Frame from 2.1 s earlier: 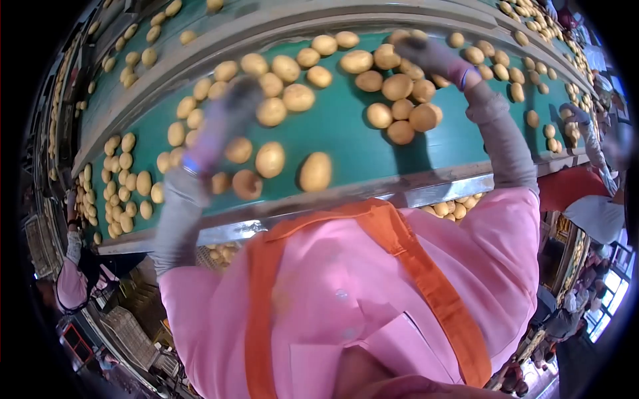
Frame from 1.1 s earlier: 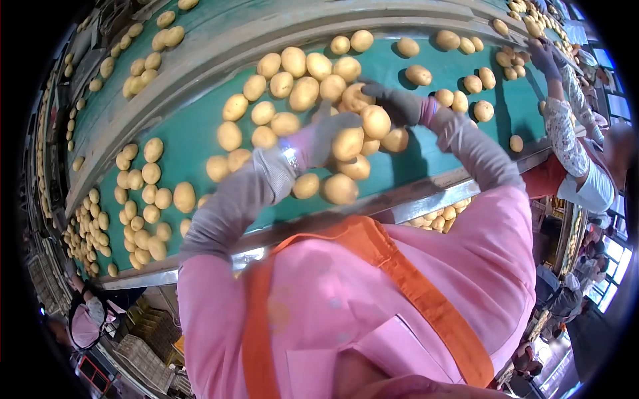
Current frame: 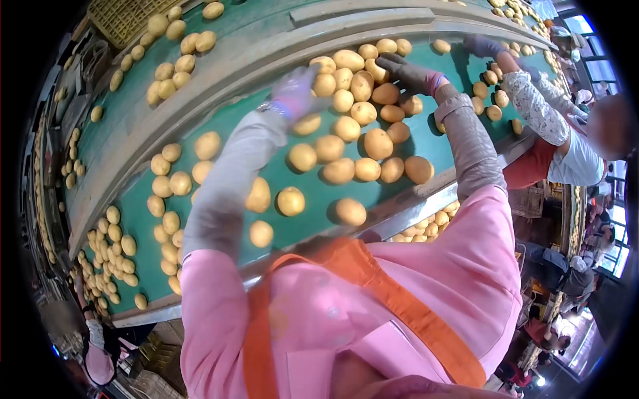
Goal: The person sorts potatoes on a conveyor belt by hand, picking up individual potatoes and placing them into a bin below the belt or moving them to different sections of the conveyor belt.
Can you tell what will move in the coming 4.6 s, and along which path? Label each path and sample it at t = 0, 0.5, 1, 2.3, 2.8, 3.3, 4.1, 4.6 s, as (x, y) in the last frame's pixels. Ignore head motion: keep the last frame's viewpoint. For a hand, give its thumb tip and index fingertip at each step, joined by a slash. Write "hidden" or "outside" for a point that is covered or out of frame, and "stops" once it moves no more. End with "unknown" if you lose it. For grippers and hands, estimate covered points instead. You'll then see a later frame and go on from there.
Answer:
handful of yellow potatoes: (347, 83) (299, 113) (109, 148) hidden hidden hidden hidden hidden
handful of yellow potatoes: hidden hidden (174, 284) (156, 300) (110, 294) hidden hidden hidden
handful of yellow potatoes: hidden hidden hidden hidden (105, 302) (105, 302) (108, 298) (59, 276)
left hand: (329, 104)/(318, 64) (290, 148)/(303, 99) (73, 171)/(70, 154) (181, 308)/(170, 267) (128, 299)/(118, 273) (82, 284)/(85, 278) (121, 295)/(110, 279) (59, 275)/(63, 272)
right hand: (381, 72)/(376, 57) (294, 119)/(296, 88) (135, 96)/(128, 78) (163, 293)/(166, 267) (118, 282)/(120, 261) (112, 280)/(109, 252) (112, 286)/(118, 262) (59, 277)/(57, 263)

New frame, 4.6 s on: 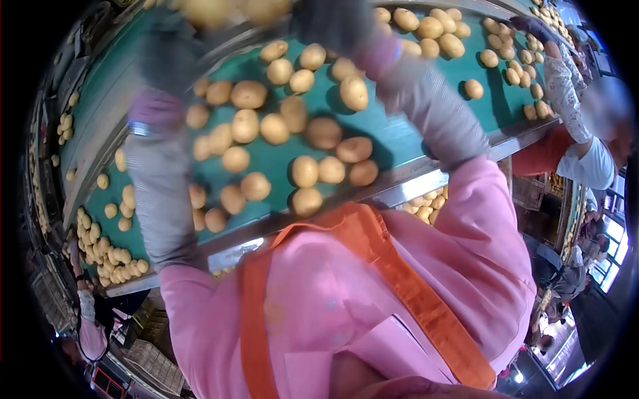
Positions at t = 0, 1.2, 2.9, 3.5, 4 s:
pair of yellow potatoes: hidden hidden (107, 267) (105, 266) (93, 244)

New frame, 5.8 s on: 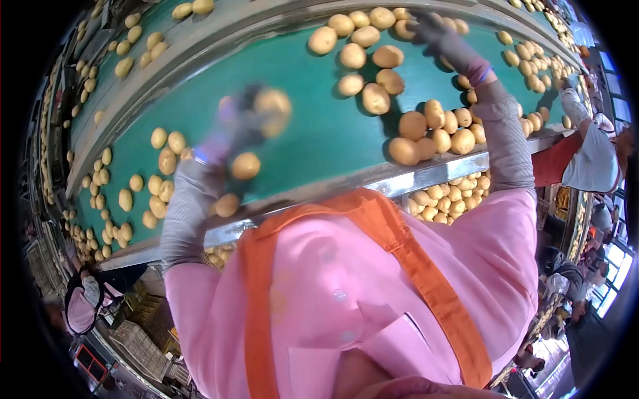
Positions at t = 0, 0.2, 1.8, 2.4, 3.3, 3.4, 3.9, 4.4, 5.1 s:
yellow potato: (272, 110) (173, 38) hidden hidden hidden hidden hidden hidden hidden
yellow potato: hidden hidden (116, 208) (118, 203) (51, 210) hidden hidden hidden hidden
handful of yellow potatoes: hidden hidden hidden hidden (100, 238) (100, 238) (101, 237) (63, 223) hidden
left hand: (267, 119)/(264, 96) (175, 96)/(166, 80) (129, 224)/(126, 214) (127, 204)/(120, 190) (60, 217)/(62, 207) (75, 223)/(79, 212) (108, 238)/(103, 227) (64, 223)/(65, 212) (74, 251)/(72, 244)
right hand: (415, 39)/(407, 23) (374, 95)/(377, 65) (287, 47)/(284, 30) (165, 234)/(152, 211) (140, 135)/(153, 114) (165, 141)/(176, 122) (112, 245)/(103, 226) (63, 216)/(65, 209) (89, 183)/(87, 167)

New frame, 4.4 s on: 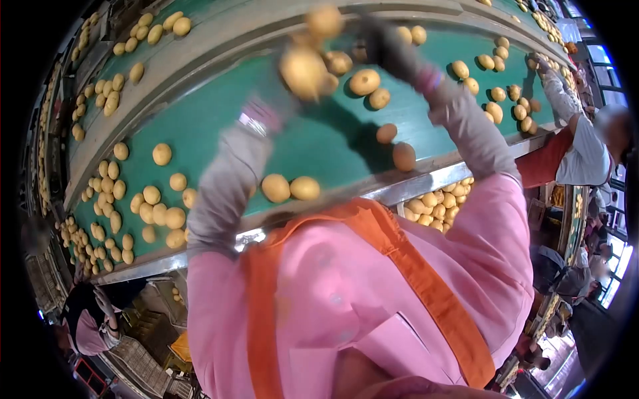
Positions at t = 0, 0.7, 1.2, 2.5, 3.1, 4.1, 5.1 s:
left hand: (306, 61)/(314, 45) (159, 210)/(156, 194) (127, 241)/(128, 231) (104, 248)/(102, 241) (98, 257)/(96, 251) (88, 266)/(84, 261) (80, 272)/(77, 268)
right hand: (364, 38)/(357, 33) (324, 54)/(326, 33) (235, 193)/(220, 164) (112, 230)/(101, 218) (124, 158)/(117, 145) (96, 205)/(93, 182) (102, 173)/(106, 161)

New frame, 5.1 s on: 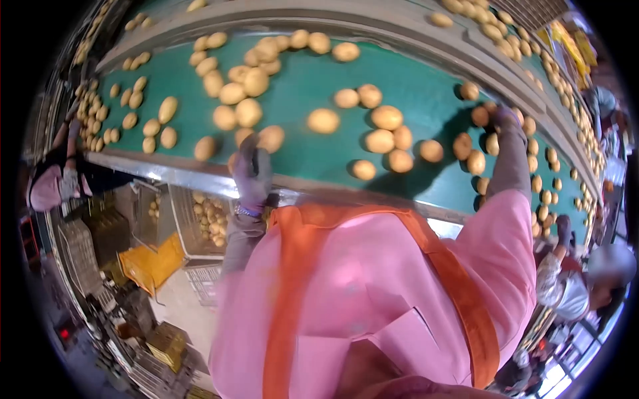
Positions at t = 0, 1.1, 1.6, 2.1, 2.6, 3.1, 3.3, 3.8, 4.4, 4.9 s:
yellow potato: hidden (180, 115) (184, 119) (162, 10) hidden hidden hidden hidden hidden hidden
yellow potato: hidden hidden (178, 134) (132, 24) (149, 27) hidden hidden hidden hidden hidden
yellow potato: hidden hidden (137, 132) (137, 132) (137, 132) (137, 132) (137, 132) (134, 118) hidden hidden
left hand: (263, 153)/(257, 138) (96, 213)/(101, 208) (175, 141)/(171, 123) (104, 71)/(112, 60) (119, 123)/(120, 115) (114, 139)/(113, 130) (104, 144)/(104, 136) (93, 141)/(93, 135) (82, 140)/(82, 135) (81, 133)/(81, 128)
right hand: (492, 109)/(496, 104) (258, 112)/(262, 89) (179, 128)/(165, 109) (189, 26)/(212, 8) (296, 20)/(324, 9) (156, 63)/(169, 51) (135, 112)/(142, 94) (126, 130)/(124, 110) (97, 107)/(93, 89) (97, 140)/(95, 130)

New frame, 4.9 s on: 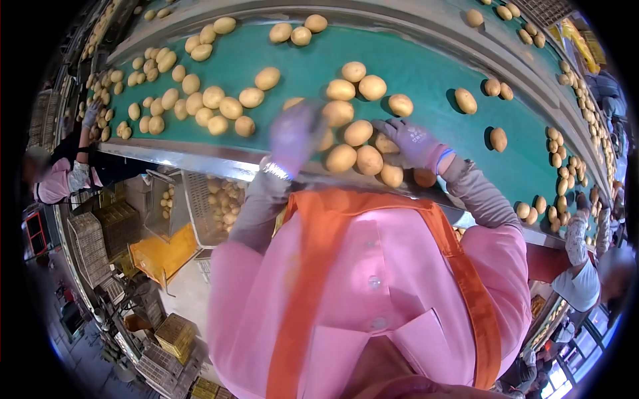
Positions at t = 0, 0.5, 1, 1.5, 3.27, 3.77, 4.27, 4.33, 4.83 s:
yellow potato: (319, 137) (312, 28) hidden hidden hidden hidden hidden hidden hidden
yellow potato: (337, 114) (344, 82) (264, 67) hidden hidden hidden hidden hidden hidden
yellow potato: hidden hidden (208, 97) (194, 55) hidden hidden hidden hidden hidden
blemished yellow potato: hidden hidden hidden hidden (122, 128) (123, 110) (107, 118) (106, 119) (97, 127)
blemished yellow potato: hidden hidden hidden hidden (147, 75) (129, 76) (148, 98) (143, 95) (121, 125)
left hand: (325, 119)/(320, 104) (297, 43)/(291, 30) (198, 106)/(193, 92) (156, 114)/(155, 107) (106, 117)/(108, 112) (118, 111)/(121, 99) (103, 113)/(110, 106) (104, 116)/(109, 108) (95, 124)/(98, 114)
right hand: (392, 152)/(379, 128) (344, 92)/(336, 67) (257, 79)/(253, 62) (197, 65)/(201, 41) (154, 30)/(159, 16) (125, 79)/(135, 70) (147, 98)/(152, 85) (142, 96)/(147, 83) (120, 124)/(125, 111)

